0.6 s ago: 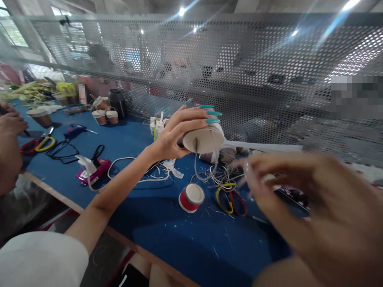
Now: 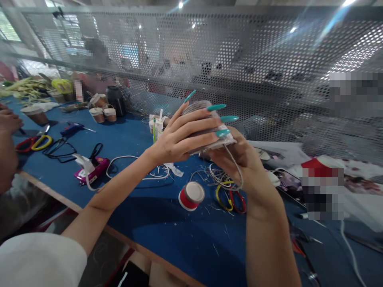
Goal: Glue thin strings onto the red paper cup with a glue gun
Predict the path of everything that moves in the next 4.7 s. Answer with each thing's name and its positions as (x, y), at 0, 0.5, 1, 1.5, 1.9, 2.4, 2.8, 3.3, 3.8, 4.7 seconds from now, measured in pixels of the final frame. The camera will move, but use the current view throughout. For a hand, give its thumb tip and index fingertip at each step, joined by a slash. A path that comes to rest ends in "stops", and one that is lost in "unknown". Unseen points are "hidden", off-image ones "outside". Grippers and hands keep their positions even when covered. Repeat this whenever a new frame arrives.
red paper cup with gold emblem: (191, 196) (191, 196) (191, 196) (191, 196) (190, 195) (184, 183) (182, 186) (182, 186) (179, 189) (182, 197)
twine-wrapped paper cup: (206, 128) (197, 139) (183, 145) (181, 149) stops
blue hot glue gun: (294, 239) (294, 239) (294, 239) (294, 239) (294, 239) (264, 208) (239, 181) (230, 200) (229, 206) hidden
left hand: (205, 148)/(215, 137) (194, 151)/(197, 129) (186, 153)/(182, 137) (172, 164)/(176, 150) (191, 210)/(201, 177) (182, 193)/(187, 171) (182, 203)/(188, 178) (180, 189)/(184, 172) (177, 205)/(180, 177) (177, 215)/(177, 173)
right hand: (207, 148)/(209, 127) (230, 171)/(236, 170) unknown

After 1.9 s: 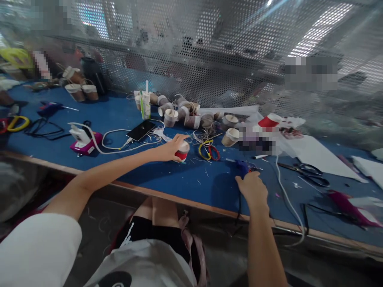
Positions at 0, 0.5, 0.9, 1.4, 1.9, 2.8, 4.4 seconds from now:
red paper cup with gold emblem: (182, 151) (176, 144) (175, 146) (175, 145) (173, 148) (176, 151) (177, 152)
blue hot glue gun: (244, 168) (230, 149) (217, 130) (210, 146) (208, 149) hidden (203, 158)
left hand: (183, 161)/(190, 137) (175, 152)/(178, 135) (176, 158)/(180, 139) (174, 146)/(176, 134) (172, 160)/(173, 138) (173, 165)/(171, 132) (173, 165)/(173, 139)

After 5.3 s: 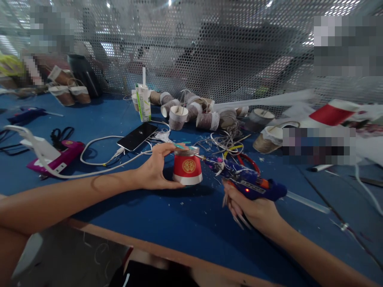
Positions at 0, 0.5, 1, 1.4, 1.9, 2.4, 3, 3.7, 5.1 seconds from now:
red paper cup with gold emblem: (187, 166) (186, 154) (181, 144) (180, 144) (180, 145) (181, 145) (190, 162) (191, 170) (193, 173)
blue hot glue gun: (253, 185) (285, 168) (292, 180) (297, 187) stops
thin piece of string: hidden hidden hidden hidden hidden hidden (246, 136) (238, 143) (206, 164)
left hand: (184, 187)/(178, 147) (184, 173)/(175, 143) (179, 162)/(164, 131) (176, 163)/(159, 130) (177, 164)/(160, 132) (177, 163)/(160, 131) (180, 182)/(179, 144) (182, 190)/(183, 149) (185, 195)/(183, 165)
right hand: (222, 181)/(237, 209) (256, 170)/(277, 174) (267, 177)/(298, 184) (221, 151)/(221, 145) (211, 158)/(202, 143) (198, 157)/(194, 151) (252, 111)/(253, 128) (250, 131)/(245, 142) (210, 155)/(211, 166)

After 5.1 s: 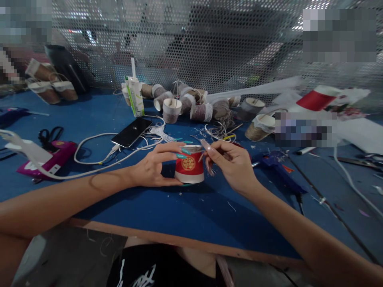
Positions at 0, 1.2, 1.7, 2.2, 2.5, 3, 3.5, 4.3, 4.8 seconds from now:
left hand: (183, 186)/(180, 158) (183, 185)/(183, 161) (183, 184)/(182, 163) (183, 184)/(185, 163) (183, 182)/(187, 164) (184, 182)/(180, 163) (181, 182)/(186, 146) (184, 182)/(180, 152) (183, 181)/(186, 165)
right hand: (205, 146)/(207, 157) (204, 147)/(205, 158) (199, 150)/(204, 158) (198, 150)/(204, 159) (199, 151)/(204, 160) (199, 151)/(204, 160) (206, 149)/(211, 150) (194, 164)/(209, 150) (195, 163)/(209, 149)

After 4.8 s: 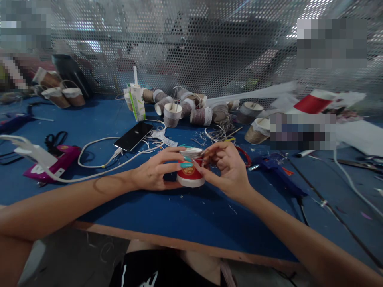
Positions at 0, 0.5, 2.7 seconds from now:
red paper cup with gold emblem: (191, 169) (191, 169) (178, 144)
blue hot glue gun: (278, 172) (278, 172) (302, 154)
thin piece of string: (198, 159) (198, 159) (181, 140)
left hand: (184, 184)/(186, 168) (183, 185)/(183, 163) (173, 160)/(168, 130)
right hand: (195, 166)/(209, 152) (198, 166)/(209, 152) (290, 165)/(295, 165)

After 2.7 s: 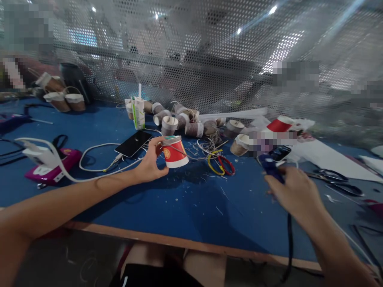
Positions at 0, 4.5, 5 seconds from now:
red paper cup with gold emblem: (175, 152) (181, 159) (180, 158)
blue hot glue gun: (271, 165) (226, 169) (257, 173)
thin piece of string: (177, 149) (185, 158) (185, 156)
left hand: (169, 167)/(167, 140) (173, 169)/(177, 145) (171, 169)/(176, 141)
right hand: (262, 173)/(266, 174) (205, 170)/(214, 184) (237, 174)/(273, 179)

